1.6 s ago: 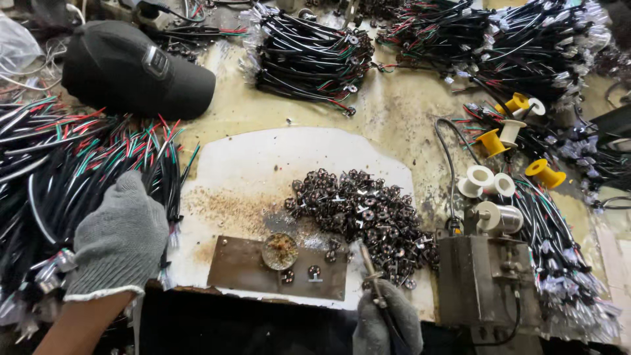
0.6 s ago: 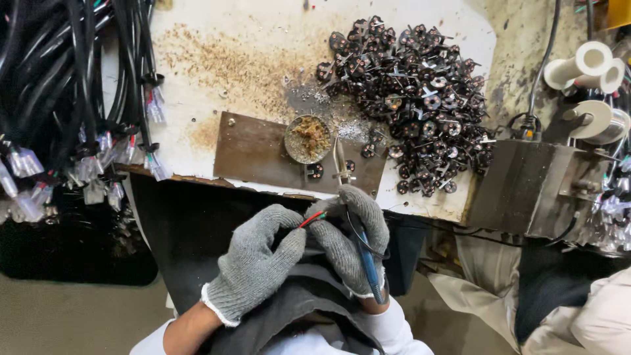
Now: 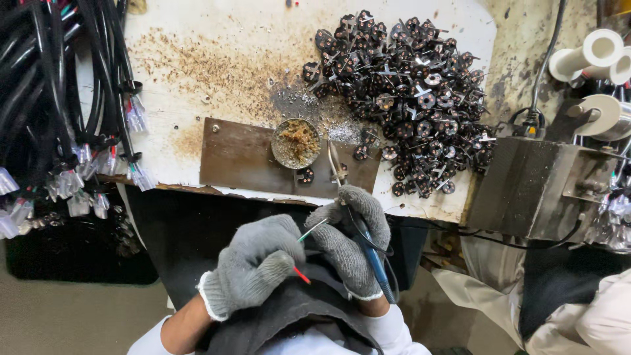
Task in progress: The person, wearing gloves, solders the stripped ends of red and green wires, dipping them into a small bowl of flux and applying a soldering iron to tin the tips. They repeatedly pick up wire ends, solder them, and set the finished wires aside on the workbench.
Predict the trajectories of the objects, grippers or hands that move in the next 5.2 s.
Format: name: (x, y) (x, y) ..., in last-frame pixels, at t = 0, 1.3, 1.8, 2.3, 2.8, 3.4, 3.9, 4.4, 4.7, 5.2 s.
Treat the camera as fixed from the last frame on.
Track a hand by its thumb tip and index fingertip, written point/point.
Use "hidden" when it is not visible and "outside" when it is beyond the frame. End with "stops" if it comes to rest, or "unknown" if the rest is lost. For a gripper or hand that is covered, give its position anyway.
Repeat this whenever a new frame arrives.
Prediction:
blue-handled soldering iron: (359, 227) (357, 219) (358, 233) (376, 232) (364, 235) (368, 233) (363, 230) (368, 233) (351, 235) (352, 234)
black cable with red and green wires: (294, 251) (272, 198) (273, 199) (270, 201) (273, 201) (274, 200) (279, 204) stops
left hand: (300, 256)/(293, 253) (290, 191)/(285, 183) (292, 189)/(284, 184) (292, 191)/(287, 187) (290, 188)/(287, 183) (296, 192)/(289, 181) (299, 196)/(286, 191) stops
right hand: (317, 229)/(343, 192) (332, 205)/(342, 192) (341, 235)/(346, 217) (347, 221)/(348, 208) (342, 221)/(345, 210) (346, 225)/(349, 210) (343, 223)/(345, 206) (345, 217)/(349, 209) (327, 230)/(333, 213) (330, 238)/(338, 211)

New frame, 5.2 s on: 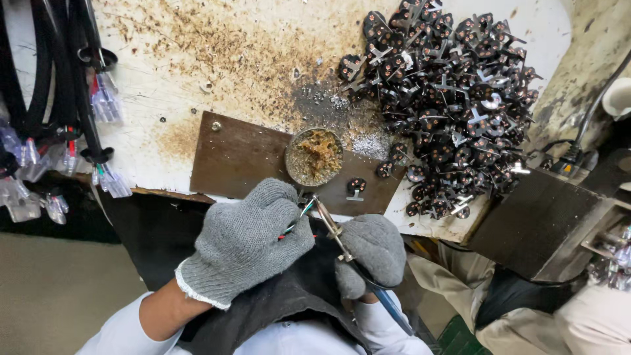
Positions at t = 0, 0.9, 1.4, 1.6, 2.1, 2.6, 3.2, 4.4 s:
blue-handled soldering iron: (357, 268) (402, 243) (380, 230) (377, 221) (380, 221) (414, 279) (355, 262) (363, 243)
black cable with red and green wires: (286, 232) (280, 237) (283, 236) (282, 235) (283, 234) (280, 237) (297, 253) (279, 223)
small round black contact disc: (308, 200) (308, 200) (307, 202) (307, 201) (307, 199) (306, 202) (307, 233) (306, 208)
small round black contact disc: (356, 186) (356, 186) (332, 198) (327, 198) (334, 192) (345, 180) stops
left hand: (307, 223)/(291, 219) (305, 232)/(288, 226) (304, 234)/(286, 227) (303, 227)/(286, 220) (302, 227)/(286, 219) (304, 231)/(290, 212) (298, 276)/(298, 256) (301, 223)/(288, 218)
right hand: (334, 271)/(344, 238) (397, 222)/(416, 202) (339, 213)/(381, 188) (335, 211)/(377, 182) (337, 207)/(381, 179) (390, 250)/(439, 236) (316, 256)/(324, 244) (324, 215)/(336, 207)

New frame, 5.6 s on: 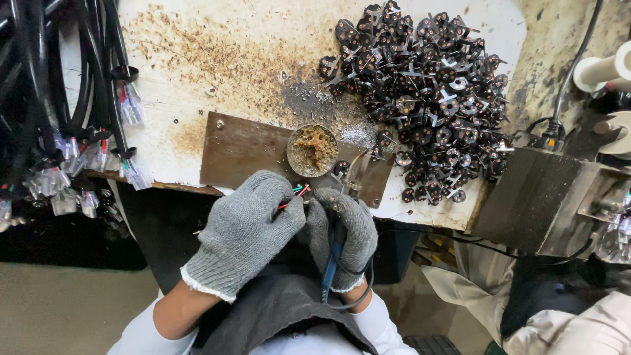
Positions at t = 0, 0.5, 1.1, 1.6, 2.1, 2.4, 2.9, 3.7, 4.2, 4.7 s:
blue-handled soldering iron: (337, 217) (374, 243) (334, 250) (369, 242) (351, 244) (358, 240) (343, 245) (394, 215) (377, 194) (359, 195)
black cable with red and green wires: (286, 203) (291, 200) (292, 198) (299, 188) (301, 186) (304, 182) (302, 185) (300, 186) (246, 193) (248, 192)
small round black contact disc: (303, 188) (300, 186) (299, 185) (302, 182) (302, 182) (304, 180) (302, 181) (302, 184) (257, 176) (258, 173)
left hand: (299, 207)/(288, 196) (302, 207)/(285, 203) (303, 206)/(287, 199) (303, 201)/(290, 194) (306, 207)/(295, 195) (310, 204)/(300, 190) (306, 201)/(295, 193) (301, 196)/(292, 194) (259, 190)/(244, 190) (260, 188)/(246, 186)
right hand: (312, 205)/(324, 197) (331, 235)/(341, 217) (312, 267)/(325, 234) (329, 248)/(336, 228) (328, 244)/(333, 223) (335, 236)/(337, 216) (325, 242)/(335, 218) (377, 201)/(402, 177) (344, 181)/(379, 154) (335, 175)/(357, 162)

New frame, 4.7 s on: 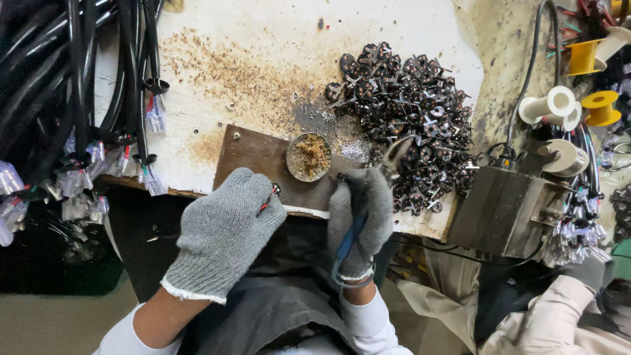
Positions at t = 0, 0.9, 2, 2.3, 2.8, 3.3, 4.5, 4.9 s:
blue-handled soldering iron: (362, 209) (352, 214) (354, 208) (359, 215) (380, 219) (388, 228) (374, 248) (375, 244)
black cable with red and green wires: (265, 205) (313, 207) (316, 281) outside hidden hidden hidden hidden
black cable with red and green wires: hidden hidden hidden hidden hidden (179, 168) (317, 242) (323, 250)
small round black contact disc: (275, 188) (316, 204) (388, 244) hidden hidden hidden hidden hidden
small round black contact disc: (341, 177) (323, 199) hidden hidden (329, 184) stops
left hand: (276, 202)/(264, 200) (313, 221)/(304, 211) (298, 231)/(329, 219) outside (158, 38)/(148, 33) (224, 176)/(225, 142) (311, 245)/(310, 247) (316, 252)/(312, 257)
right hand: (339, 191)/(362, 179) (331, 210)/(364, 189) (334, 201)/(344, 185) (346, 204)/(354, 189) (365, 202)/(378, 187) (365, 225)/(386, 194) (337, 252)/(370, 221) (336, 255)/(362, 221)

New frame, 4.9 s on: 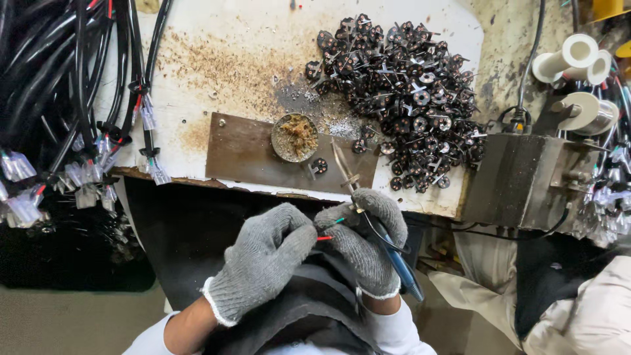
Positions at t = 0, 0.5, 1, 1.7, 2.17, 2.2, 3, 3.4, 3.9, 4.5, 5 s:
blue-handled soldering iron: (373, 223) (376, 225) (380, 219) (377, 196) (363, 188) (364, 188) (346, 181) (336, 183) (333, 194) (364, 214) (352, 221)
black cable with red and green wires: (318, 232) (300, 234) (309, 229) (277, 206) (265, 154) (275, 160) (261, 152) (272, 171) (265, 177) (275, 180) (273, 187)
small round black contact disc: (318, 166) (318, 166) (318, 166) (318, 166) (320, 159) (320, 159) (319, 155) (310, 158) (293, 169) stops
left hand: (311, 233)/(308, 240) (310, 237)/(302, 217) (315, 230)/(312, 217) (294, 201)/(290, 191) (288, 147)/(279, 151) (291, 148)/(282, 152) (279, 144)/(270, 154) (281, 162)/(277, 160) (281, 167)/(276, 159) (288, 175)/(282, 164) (290, 179)/(278, 173)
right hand: (332, 236)/(357, 200) (333, 227)/(372, 195) (334, 224)/(370, 184) (342, 188)/(375, 162) (333, 182)/(358, 163) (332, 182)/(357, 163) (321, 161)/(333, 146) (313, 166)/(322, 150) (311, 179)/(323, 163) (341, 209)/(336, 201) (328, 212)/(331, 198)

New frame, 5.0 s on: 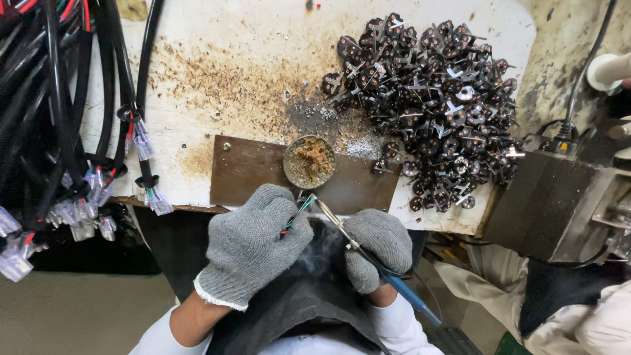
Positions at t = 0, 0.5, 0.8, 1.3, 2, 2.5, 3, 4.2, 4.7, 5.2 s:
blue-handled soldering iron: (370, 256) (377, 257) (384, 252) (372, 254) (391, 253) (387, 256) (459, 250) (435, 256) (412, 229) (390, 248)
black cable with red and green wires: (288, 227) (292, 227) (293, 227) (296, 225) (303, 219) (294, 225) (303, 222) (301, 235) (307, 235) (324, 236)
small round black contact disc: (305, 201) (305, 201) (305, 201) (305, 201) (305, 201) (305, 201) (317, 198) (315, 208) (328, 209) (333, 212)
left hand: (306, 218)/(293, 212) (308, 218)/(292, 220) (310, 217)/(292, 220) (315, 221)/(291, 221) (318, 210)/(302, 210) (306, 219)/(292, 215) (315, 215)/(301, 217) (316, 222)/(298, 231) (321, 232)/(306, 202) (325, 255)/(319, 235)
right hand: (344, 247)/(348, 228) (348, 243)/(348, 226) (355, 244)/(354, 225) (342, 247)/(340, 230) (354, 238)/(355, 220) (353, 244)/(347, 229) (464, 242)/(457, 222) (419, 237)/(421, 211) (394, 212)/(390, 189) (350, 250)/(377, 225)

